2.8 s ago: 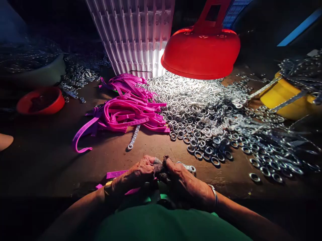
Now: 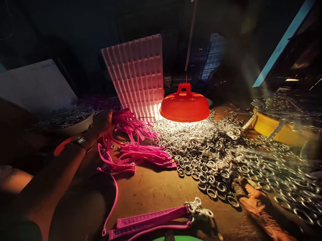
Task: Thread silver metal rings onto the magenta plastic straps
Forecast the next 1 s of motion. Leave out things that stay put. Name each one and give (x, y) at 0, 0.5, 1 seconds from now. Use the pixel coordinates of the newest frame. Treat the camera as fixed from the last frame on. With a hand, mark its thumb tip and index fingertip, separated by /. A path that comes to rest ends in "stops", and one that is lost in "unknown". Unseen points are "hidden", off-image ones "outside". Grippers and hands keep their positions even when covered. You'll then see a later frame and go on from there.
bunch of magenta straps: (127, 127) (135, 156) (137, 155)
left hand: (115, 124)/(114, 119) (143, 177)/(142, 161) (138, 165)/(141, 152)

